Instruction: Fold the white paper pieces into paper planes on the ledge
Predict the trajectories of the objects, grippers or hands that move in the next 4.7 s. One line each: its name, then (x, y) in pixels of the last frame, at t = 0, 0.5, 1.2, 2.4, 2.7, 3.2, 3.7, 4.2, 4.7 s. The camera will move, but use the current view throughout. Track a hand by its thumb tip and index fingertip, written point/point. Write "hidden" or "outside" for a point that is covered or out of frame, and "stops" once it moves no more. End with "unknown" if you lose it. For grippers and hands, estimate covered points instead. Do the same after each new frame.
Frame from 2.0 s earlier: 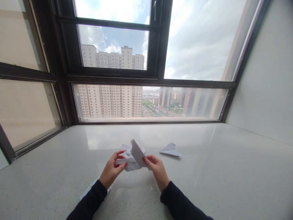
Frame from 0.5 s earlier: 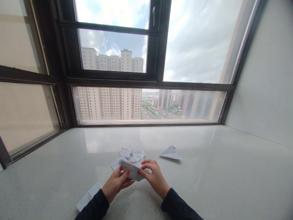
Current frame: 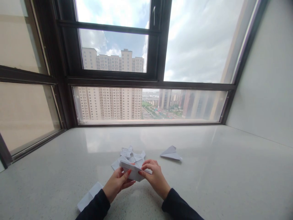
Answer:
left hand: (132, 170)/(132, 166) (129, 167)/(130, 164) (130, 167)/(130, 162) (127, 163)/(127, 163) stops
right hand: (139, 171)/(140, 172) (140, 168)/(142, 162) (141, 168)/(142, 170) (141, 167)/(144, 168) (144, 164)/(146, 167) stops

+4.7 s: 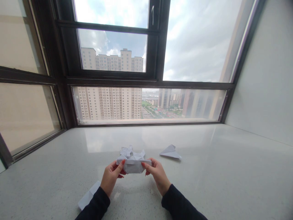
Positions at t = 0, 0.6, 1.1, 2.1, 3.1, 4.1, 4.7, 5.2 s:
white paper plane with a blunt nose: (134, 166) (134, 166) (134, 166) (134, 166) (135, 166) hidden (175, 166) (175, 165)
left hand: (126, 162)/(126, 164) (126, 162)/(127, 164) (126, 162)/(127, 164) (125, 162)/(126, 164) (125, 162)/(123, 160) stops

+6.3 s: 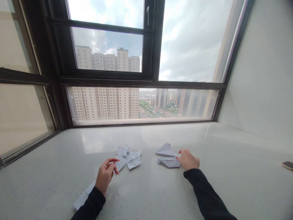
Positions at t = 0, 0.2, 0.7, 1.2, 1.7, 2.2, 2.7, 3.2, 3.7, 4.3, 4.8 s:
small folded white paper square: (134, 163) (134, 163) (134, 163) (132, 161) (124, 162) (128, 164) (134, 163) (134, 163) (135, 162) hidden hidden
small folded white paper square: (120, 163) (120, 163) (120, 163) (120, 163) (120, 163) (120, 163) (116, 162) (114, 161) (129, 166) stops
left hand: (116, 164)/(119, 161) (116, 163)/(118, 161) (117, 164)/(119, 161) (119, 165)/(121, 164) (120, 160)/(119, 159) (124, 164)/(120, 157) (119, 173)/(121, 164) (111, 169)/(118, 159) (124, 179)/(136, 170) (126, 168)/(122, 154) (130, 170)/(130, 159)
right hand: (178, 156)/(179, 155) (177, 151)/(178, 150) (146, 165)/(141, 165) (142, 179)/(132, 168) (140, 181)/(125, 172) (136, 166)/(136, 156) (138, 162)/(140, 168) (139, 162)/(140, 168) (136, 165)/(137, 169) (136, 166)/(137, 170) (138, 162)/(135, 171)

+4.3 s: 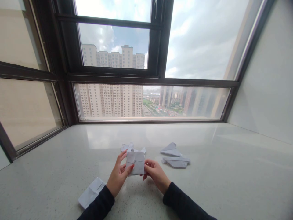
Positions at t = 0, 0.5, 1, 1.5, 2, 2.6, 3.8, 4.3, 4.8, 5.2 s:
small folded white paper square: (136, 163) (135, 164) (136, 166) (137, 167) (142, 160) (141, 160) hidden hidden hidden hidden
larger folded white paper square: (91, 193) (91, 193) (91, 193) (91, 193) (95, 199) (95, 209) (132, 175) (132, 172) (129, 176) (129, 178)
left hand: (132, 165)/(127, 151) (135, 168)/(135, 157) (133, 165)/(132, 153) (134, 168)/(129, 150) (95, 199)/(102, 177) (97, 209)/(101, 187) (131, 165)/(127, 166) (129, 162)/(125, 150) (127, 162)/(130, 152) (128, 164)/(130, 162)
right hand: (142, 164)/(142, 168) (144, 160)/(140, 169) (141, 163)/(142, 169) (141, 163)/(144, 169) (146, 158)/(148, 165) (146, 159)/(148, 165) (139, 166)/(141, 174) (137, 171)/(139, 174) (136, 174)/(138, 177) (135, 175)/(138, 180)

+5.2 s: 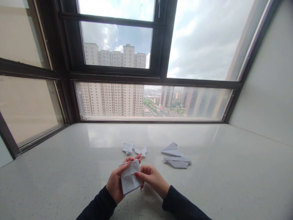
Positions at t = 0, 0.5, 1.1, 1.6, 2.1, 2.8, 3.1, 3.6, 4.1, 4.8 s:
larger folded white paper square: (131, 177) (132, 176) (132, 179) (129, 176) (129, 178) (135, 183) (157, 183) (185, 180) (187, 180) (188, 180)
left hand: (130, 163)/(132, 161) (134, 164)/(139, 160) (131, 161)/(134, 170) (124, 155)/(127, 167) (130, 159)/(134, 157) (134, 163)/(137, 158) (127, 160)/(135, 157) (121, 156)/(133, 156) (121, 156)/(132, 156) (121, 158)/(119, 174)
right hand: (137, 174)/(139, 179) (136, 175)/(135, 172) (137, 176)/(136, 175) (134, 175)/(137, 177) (132, 187)/(131, 179) (137, 172)/(144, 179) (161, 175)/(164, 180) (187, 172)/(192, 180) (191, 173)/(189, 168) (141, 159)/(143, 157)

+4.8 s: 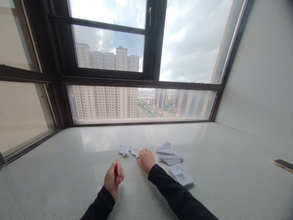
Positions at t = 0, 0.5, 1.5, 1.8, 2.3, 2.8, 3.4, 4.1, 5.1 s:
white origami butterfly: (136, 153) (129, 153) (111, 164) (112, 164) (117, 161) (122, 165) (128, 168) hidden hidden
white origami butterfly: (124, 150) (124, 150) (124, 157) (128, 169) (131, 167) (134, 156) (129, 161) (129, 163) (129, 163)
left hand: (120, 160)/(118, 175) (122, 161)/(123, 158) (114, 164)/(115, 158) (115, 164)/(117, 158) (119, 163)/(120, 156) (123, 166)/(124, 159) (128, 173)/(132, 157) (131, 163)/(136, 160) (131, 163)/(134, 159)
right hand: (138, 159)/(140, 157) (134, 161)/(133, 163) (120, 163)/(123, 154) (125, 176)/(131, 159) (133, 175)/(135, 172) (138, 159)/(139, 162) (134, 164)/(136, 167) (133, 165)/(136, 170) (132, 167)/(135, 173)

